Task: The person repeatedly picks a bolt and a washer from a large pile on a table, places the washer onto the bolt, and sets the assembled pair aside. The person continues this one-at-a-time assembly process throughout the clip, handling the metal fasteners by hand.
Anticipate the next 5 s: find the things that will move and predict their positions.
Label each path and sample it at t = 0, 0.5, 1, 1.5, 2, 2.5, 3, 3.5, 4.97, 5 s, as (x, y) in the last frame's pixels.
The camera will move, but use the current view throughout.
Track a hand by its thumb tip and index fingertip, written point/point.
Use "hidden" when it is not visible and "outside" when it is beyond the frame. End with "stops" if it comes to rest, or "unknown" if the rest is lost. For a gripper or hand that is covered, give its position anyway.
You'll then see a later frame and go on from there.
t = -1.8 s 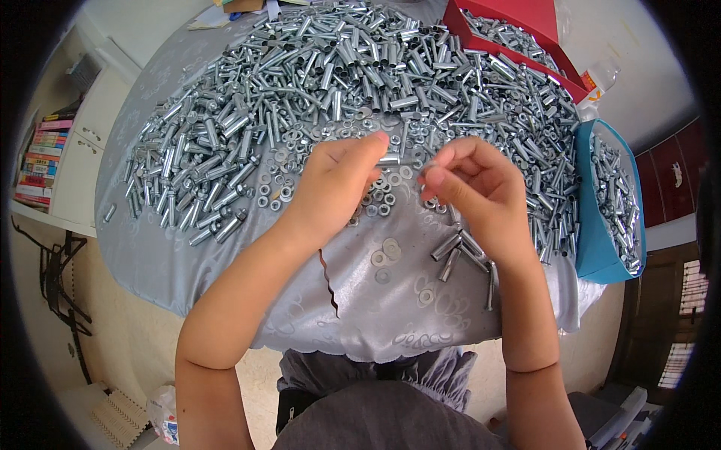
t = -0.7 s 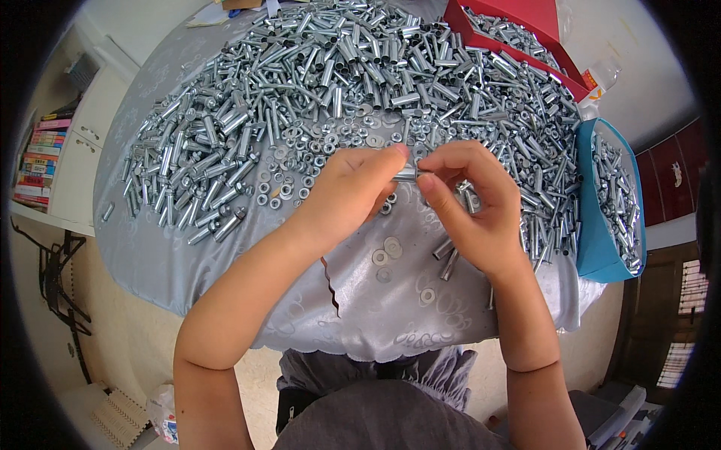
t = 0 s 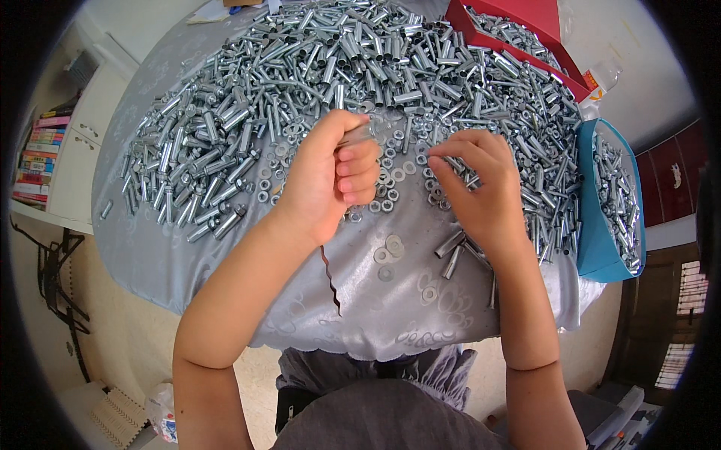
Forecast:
silver sleeve anchor bolt: (356, 135) (308, 109) (274, 96) (301, 99) (316, 101) (333, 106) (371, 143) (396, 171) (323, 121) (323, 121)
flat silver washer: (373, 129) (319, 101) (284, 87) (316, 91) (333, 94) (350, 100) (388, 142) (412, 174) (331, 114) (331, 113)
small silver lock washer: hidden hidden hidden hidden hidden (391, 149) (422, 165) (431, 171) (332, 112) (332, 112)
left hand: (354, 115)/(329, 158) (311, 96)/(294, 140) (277, 77)/(264, 123) (296, 82)/(282, 128) (312, 83)/(289, 128) (323, 89)/(300, 131) (362, 123)/(334, 160) (388, 150)/(363, 177) (330, 102)/(311, 152) (330, 102)/(312, 152)
right hand: (443, 166)/(444, 154) (422, 175)/(422, 164) (404, 173)/(395, 151) (377, 144)/(369, 132) (382, 145)/(371, 138) (404, 153)/(403, 138) (432, 177)/(434, 165) (442, 168)/(432, 166) (425, 189)/(426, 174) (422, 193)/(422, 177)

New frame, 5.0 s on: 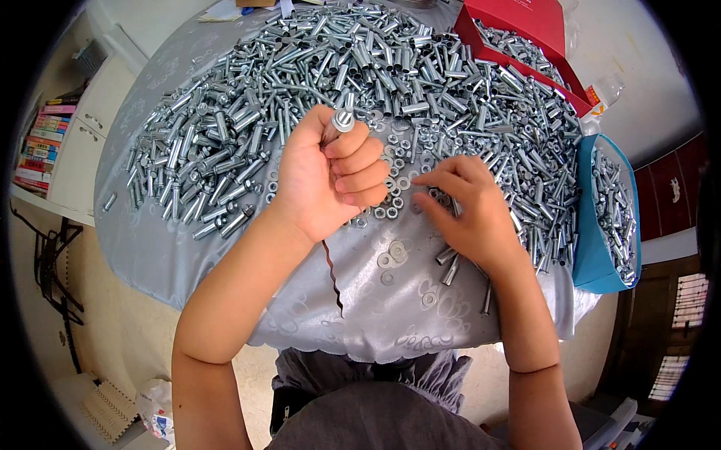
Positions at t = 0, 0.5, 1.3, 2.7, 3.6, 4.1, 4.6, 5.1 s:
silver sleeve anchor bolt: (336, 128) (350, 136) (400, 178) (414, 193) stops
flat silver washer: (344, 121) (360, 130) (415, 180) (426, 197) stops
small silver lock washer: (345, 120) (362, 128) (418, 180) (428, 198) (433, 202) (433, 202) (432, 195) (433, 202)
silver hex nut: hidden (401, 209) (434, 181) (433, 201) (436, 203) (437, 203) (437, 196) (438, 203)
left hand: (343, 111)/(323, 158) (353, 119)/(333, 163) (394, 160)/(371, 187) (404, 169)/(381, 204) (406, 169)/(392, 207) (408, 172)/(383, 207) stops
right hand: (426, 201)/(426, 186) (413, 218)/(409, 197) (437, 195)/(450, 176) (435, 199)/(434, 211) (426, 221)/(433, 206) (435, 213)/(434, 203) (434, 209)/(434, 202) (431, 209)/(434, 208)

